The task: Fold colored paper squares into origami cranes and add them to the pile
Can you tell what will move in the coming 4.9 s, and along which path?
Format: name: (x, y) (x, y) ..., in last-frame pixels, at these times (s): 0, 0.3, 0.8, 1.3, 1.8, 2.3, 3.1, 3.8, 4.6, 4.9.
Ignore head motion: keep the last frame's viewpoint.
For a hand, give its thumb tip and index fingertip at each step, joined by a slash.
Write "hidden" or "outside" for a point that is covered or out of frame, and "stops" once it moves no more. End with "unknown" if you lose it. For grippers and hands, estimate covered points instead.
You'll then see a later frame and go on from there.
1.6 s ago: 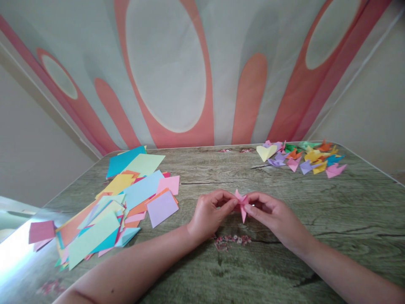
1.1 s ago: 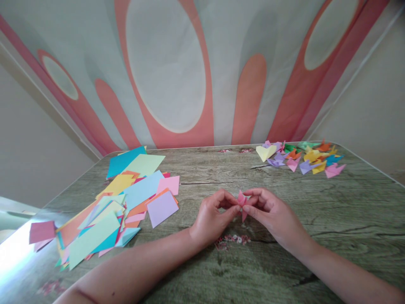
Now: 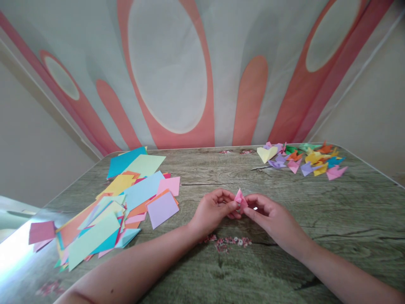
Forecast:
pink folded origami paper: (240, 202) (241, 207) (244, 211) (240, 208) (239, 205) (244, 204) (241, 206) stops
left hand: (240, 203)/(237, 201) (243, 208)/(234, 200) (244, 210)/(240, 208) (239, 207)/(239, 206) (232, 206)/(239, 203) (242, 210)/(243, 210) (240, 204)/(236, 207) (242, 207)/(243, 208) (248, 216)/(240, 209) (244, 209)/(238, 205)
right hand: (244, 208)/(239, 204) (245, 210)/(242, 207) (247, 210)/(248, 209) (247, 211)/(244, 209) (246, 206)/(244, 207) (249, 206)/(247, 198) (248, 206)/(247, 202) (248, 207)/(247, 208) (246, 209)/(249, 211) (245, 209)/(243, 209)

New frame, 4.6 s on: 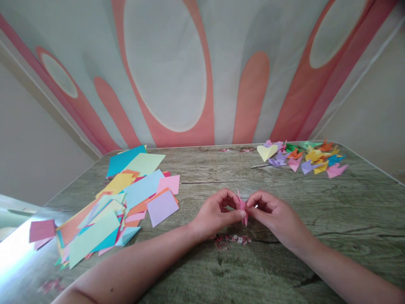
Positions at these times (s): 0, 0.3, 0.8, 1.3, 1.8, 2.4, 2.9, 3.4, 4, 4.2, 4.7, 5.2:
left hand: (248, 214)/(240, 207) (244, 207)/(237, 204) (242, 213)/(240, 201) (245, 208)/(238, 211) (240, 201)/(236, 205) (245, 211)/(247, 207) (244, 206)/(242, 202) (241, 206)/(235, 203) (241, 205)/(243, 200) (242, 207)/(242, 203) stops
right hand: (246, 207)/(249, 209) (245, 208)/(243, 207) (246, 208)/(245, 209) (244, 208)/(244, 216) (246, 205)/(244, 213) (245, 207)/(242, 209) (247, 206)/(244, 201) (247, 207)/(241, 207) (246, 207)/(242, 200) (246, 207)/(243, 204) (247, 205)/(247, 212) (247, 205)/(248, 212)

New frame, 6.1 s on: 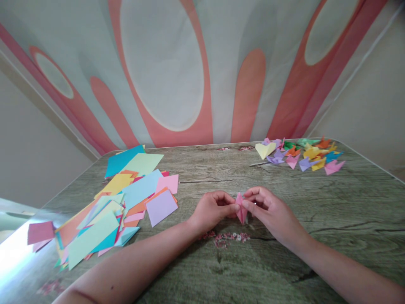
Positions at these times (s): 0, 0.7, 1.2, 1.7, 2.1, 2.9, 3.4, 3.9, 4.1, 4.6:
pink folded origami paper: (241, 208) (240, 206) (239, 205) (240, 206) (242, 206) (240, 204) (234, 204) (236, 205) stops
right hand: (245, 201)/(246, 198) (242, 207)/(244, 213) (242, 209)/(245, 212) (243, 209)/(244, 204) (244, 205)/(247, 210) (250, 200)/(245, 195) (246, 206)/(243, 206) (246, 205)/(244, 209) stops

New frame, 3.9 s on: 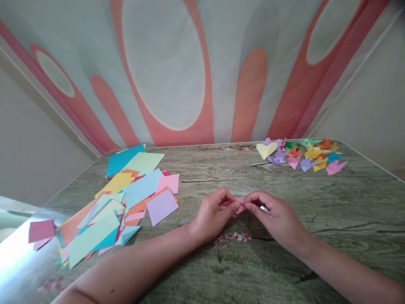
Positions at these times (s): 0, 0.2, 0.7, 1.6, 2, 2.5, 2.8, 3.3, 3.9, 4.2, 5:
pink folded origami paper: (237, 205) (237, 204) (239, 206) (240, 208) (240, 209) (241, 208) (242, 210) (242, 213) (240, 206) (240, 206) (234, 211)
left hand: (241, 204)/(237, 207) (241, 204)/(238, 207) (240, 205)/(237, 209) (240, 205)/(237, 210) (238, 205)/(241, 201) (241, 205)/(240, 207) (242, 207)/(242, 211) (242, 210)/(240, 216) (242, 205)/(237, 208) (243, 206)/(239, 209) (239, 205)/(236, 209)
right hand: (247, 205)/(246, 209) (247, 204)/(247, 208) (245, 204)/(246, 208) (247, 207)/(250, 209) (248, 208)/(251, 211) (243, 206)/(242, 208) (243, 205)/(244, 211) (246, 205)/(247, 215) (242, 207)/(240, 215) (242, 206)/(245, 216) (234, 208)/(240, 218)

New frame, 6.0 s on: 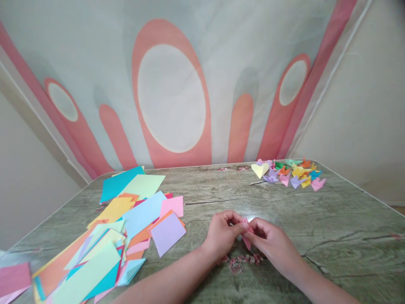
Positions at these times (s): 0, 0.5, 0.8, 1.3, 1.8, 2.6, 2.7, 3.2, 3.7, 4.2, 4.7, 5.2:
pink folded origami paper: (247, 233) (244, 225) (236, 219) (246, 229) (253, 229) (247, 223) (247, 224) (248, 225) (246, 218) (249, 222) (245, 221) (244, 228)
left hand: (252, 225)/(245, 228) (247, 218)/(241, 222) (239, 210)/(235, 216) (248, 220)/(242, 227) (263, 237)/(265, 233) (253, 224)/(248, 229) (254, 225)/(249, 231) (253, 225)/(248, 232) (248, 218)/(245, 226) (253, 223)/(246, 230) (249, 223)/(245, 230) (251, 225)/(247, 233)
right hand: (242, 231)/(250, 243) (242, 232)/(249, 243) (242, 236)/(244, 239) (243, 231)/(249, 244) (256, 228)/(258, 234) (251, 221)/(250, 230) (250, 222)/(249, 229) (250, 222)/(250, 231) (249, 222)/(248, 231) (251, 221)/(249, 228) (249, 223)/(250, 233) (251, 220)/(251, 228)

